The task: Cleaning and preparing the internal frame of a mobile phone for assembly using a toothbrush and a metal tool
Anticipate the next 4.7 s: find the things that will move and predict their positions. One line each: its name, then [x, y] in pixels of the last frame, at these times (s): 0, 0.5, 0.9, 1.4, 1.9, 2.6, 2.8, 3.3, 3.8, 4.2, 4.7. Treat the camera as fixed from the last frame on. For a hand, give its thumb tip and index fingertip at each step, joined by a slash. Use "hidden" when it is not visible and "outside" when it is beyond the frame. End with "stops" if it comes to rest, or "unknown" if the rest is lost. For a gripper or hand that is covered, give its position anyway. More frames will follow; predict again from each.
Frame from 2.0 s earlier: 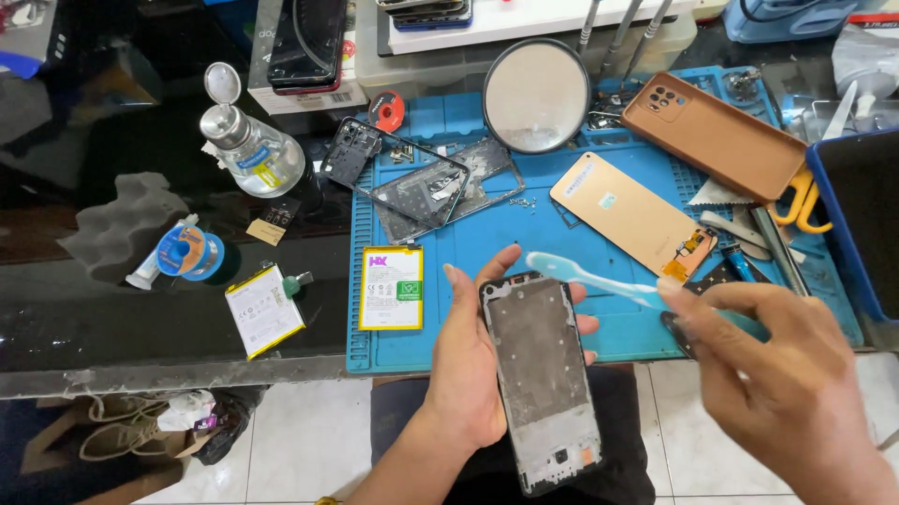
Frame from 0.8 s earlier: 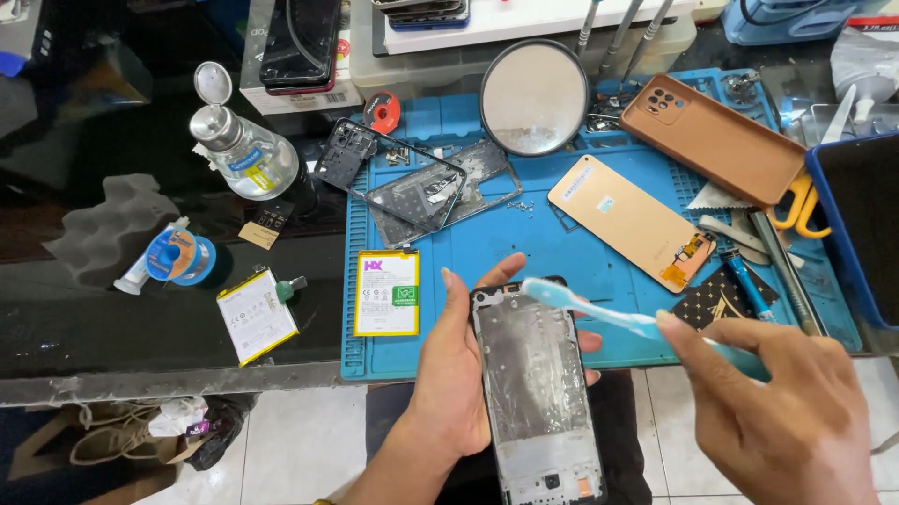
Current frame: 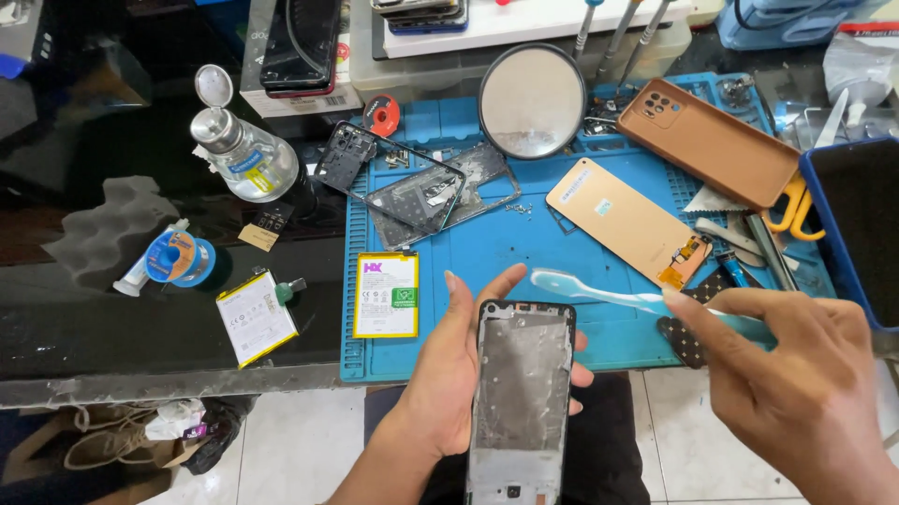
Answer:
black and silver phone midframe: [520, 411] [525, 412] [530, 411] [539, 395] [541, 393] [542, 383] [538, 382] [529, 388] [527, 415] [510, 392] [510, 387]
teal and white toothbrush: [657, 304] [634, 310] [653, 298] [688, 311] [685, 336] [653, 342] [659, 343] [648, 341] [656, 345] [649, 353] [635, 341]
left hand: [451, 274]/[532, 268] [460, 269]/[543, 290] [477, 269]/[543, 292] [536, 312]/[554, 301] [533, 303]/[511, 356] [537, 313]/[564, 326] [532, 312]/[552, 333] [526, 317]/[533, 358] [530, 318]/[503, 376] [507, 308]/[511, 344] [505, 313]/[517, 351]
right hand: [720, 329]/[674, 300] [688, 327]/[641, 306] [695, 322]/[671, 296] [715, 348]/[716, 306] [706, 360]/[704, 328] [722, 362]/[673, 333] [719, 362]/[676, 333] [706, 361]/[662, 331] [703, 378]/[661, 335] [704, 384]/[665, 343] [697, 370]/[648, 337]

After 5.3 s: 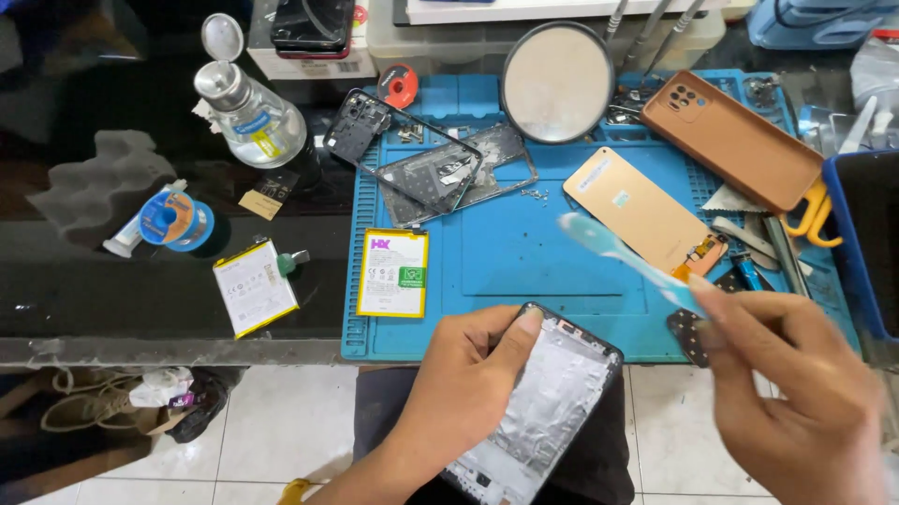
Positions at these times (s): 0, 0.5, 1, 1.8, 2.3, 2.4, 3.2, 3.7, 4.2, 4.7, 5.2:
black and silver phone midframe: [535, 407] [524, 383] [501, 372] [507, 380] [534, 385] [542, 381] [606, 366] [554, 362] [524, 316] [534, 351] [527, 340]
teal and white toothbrush: [674, 290] [709, 352] [684, 352] [688, 369] [689, 340] [651, 335] [696, 322] [626, 339] [603, 357] [588, 407] [576, 429]
left hand: [539, 314]/[502, 371] [514, 299]/[495, 359] [488, 285]/[472, 344] [497, 283]/[470, 342] [504, 280]/[476, 335] [508, 282]/[496, 335] [441, 278]/[478, 324] [481, 280]/[562, 253] [454, 246]/[525, 209] [504, 259]/[576, 247] [496, 247]/[570, 234]
right hand: [709, 325]/[700, 286] [726, 382]/[721, 345] [715, 381]/[701, 339] [714, 403]/[690, 343] [689, 407]/[691, 344] [651, 413]/[650, 349] [647, 397]/[673, 348] [618, 398]/[639, 346] [629, 428]/[602, 375] [647, 470]/[617, 362] [665, 440]/[597, 375]

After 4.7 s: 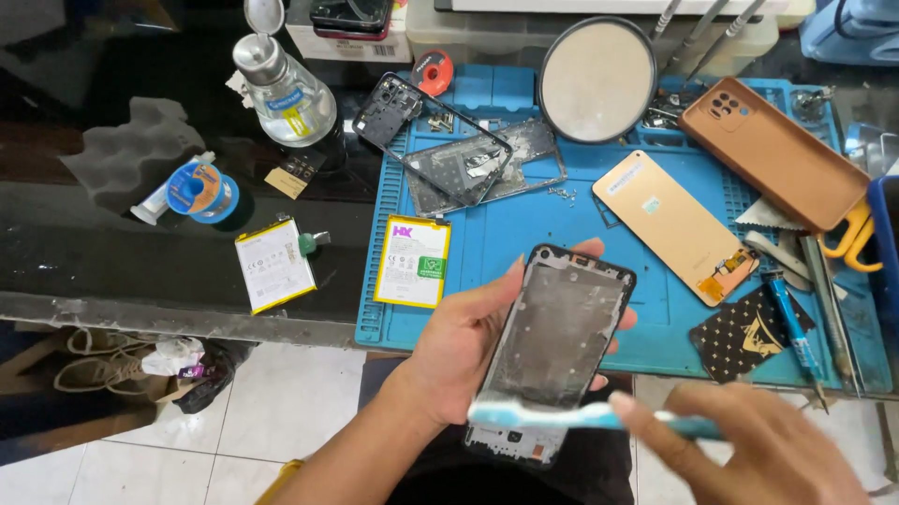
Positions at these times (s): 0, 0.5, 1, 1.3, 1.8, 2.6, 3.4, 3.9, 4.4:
black and silver phone midframe: [551, 355] [544, 343] [545, 348] [540, 350] [518, 293] [516, 264] [475, 237] [469, 239] [446, 244]
teal and white toothbrush: [598, 415] [582, 435] [614, 438] [701, 359] [712, 436] [654, 406] [559, 331] [533, 335] [549, 359]
left hand: [527, 258]/[602, 251] [519, 245]/[597, 237] [518, 248]/[599, 244] [505, 242]/[589, 235] [454, 197]/[536, 161] [427, 181]/[511, 120] [363, 226]/[406, 119] [357, 249]/[406, 130] [326, 277]/[364, 148]
right hand: [655, 485]/[633, 372] [674, 455]/[608, 383] [670, 400]/[699, 441] [721, 347]/[736, 413] [721, 422]/[747, 476] [669, 448]/[667, 422] [506, 364]/[525, 359] [503, 363]/[513, 358] [501, 371]/[514, 356]

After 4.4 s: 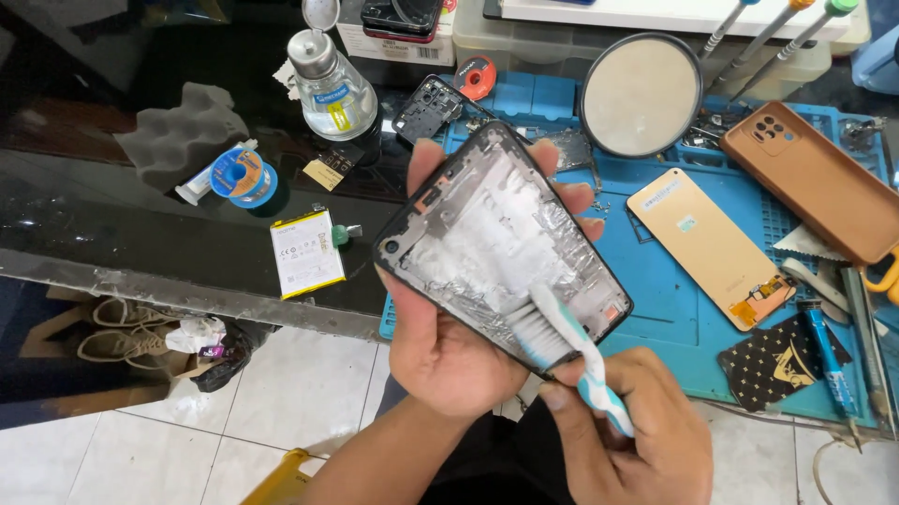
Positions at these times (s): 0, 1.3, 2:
black and silver phone midframe: [503, 250] [525, 267] [525, 268]
teal and white toothbrush: [593, 373] [594, 340] [600, 339]
left hand: [391, 272]/[433, 150] [435, 274]/[481, 172] [451, 299]/[490, 198]
right hand: [542, 381]/[558, 367] [570, 377]/[572, 387] [553, 370]/[564, 363]

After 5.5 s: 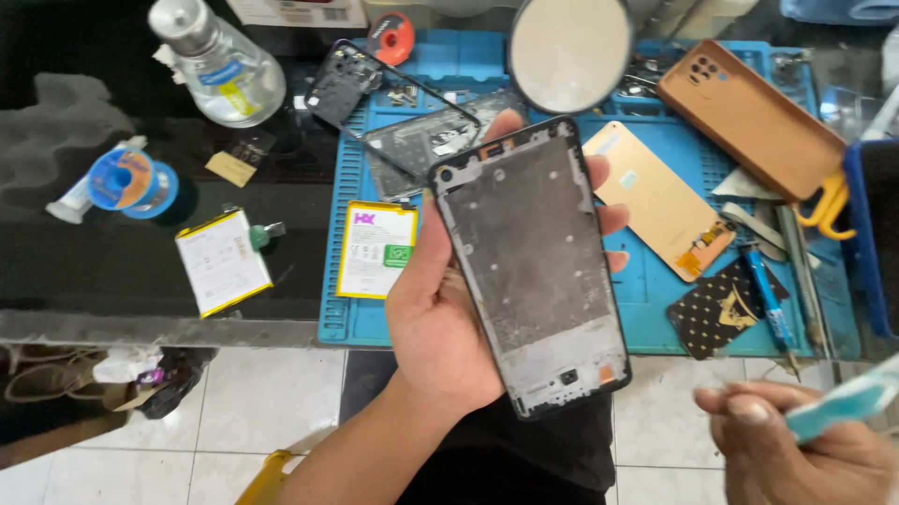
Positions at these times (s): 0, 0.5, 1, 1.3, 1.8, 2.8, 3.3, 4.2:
black and silver phone midframe: [531, 269] [510, 264] [505, 263] [506, 264] [503, 260] [485, 251] [381, 203] [435, 233]
teal and white toothbrush: [850, 403] [776, 342] [763, 373] [773, 377] [698, 384] [649, 421] [623, 413] [570, 395]
left hand: [439, 202]/[518, 127] [418, 199]/[486, 127] [406, 196]/[479, 121] [400, 198]/[475, 122] [398, 205]/[471, 120] [367, 205]/[436, 111] [249, 186]/[285, 75] [333, 203]/[376, 137]
right hand: [743, 389]/[736, 390] [685, 371]/[657, 348] [634, 384]/[645, 357] [657, 402]/[652, 380] [616, 399]/[620, 383] [639, 463]/[627, 388] unknown

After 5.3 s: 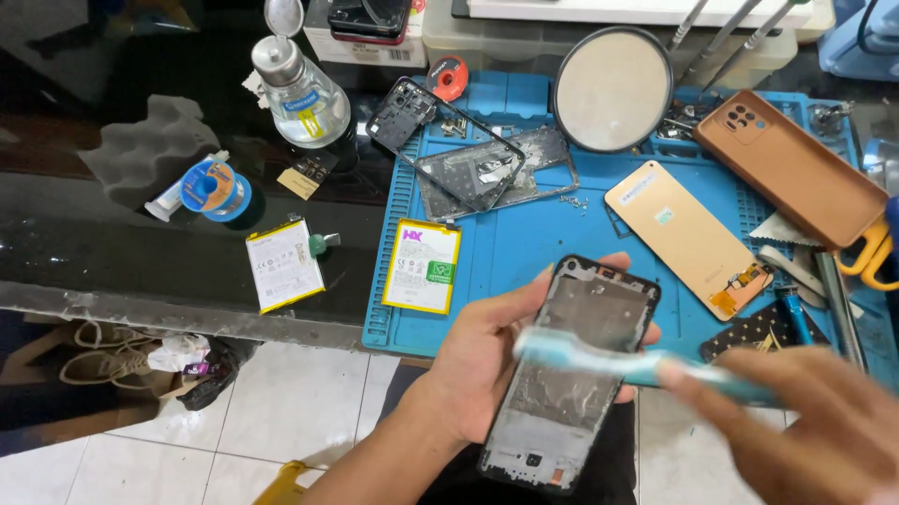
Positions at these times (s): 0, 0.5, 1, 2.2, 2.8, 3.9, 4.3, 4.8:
black and silver phone midframe: [569, 375] [579, 386] [585, 414] [537, 377] [504, 299] [516, 328] [536, 350] [543, 369]
teal and white toothbrush: [646, 368] [659, 381] [694, 366] [656, 411] [645, 392] [808, 263] [774, 288] [760, 329]
left hand: [555, 266]/[629, 265] [564, 276]/[643, 276] [588, 298]/[667, 307] [508, 260]/[586, 250] [458, 206]/[513, 193] [436, 240]/[507, 193] [454, 257]/[545, 219] [457, 269]/[533, 238]
right hand: [709, 416]/[672, 357] [729, 439]/[686, 371] [761, 429]/[716, 368] [755, 418]/[694, 391] [722, 407]/[666, 362] [828, 322]/[834, 273] [804, 319]/[798, 282] [775, 357]/[767, 342]

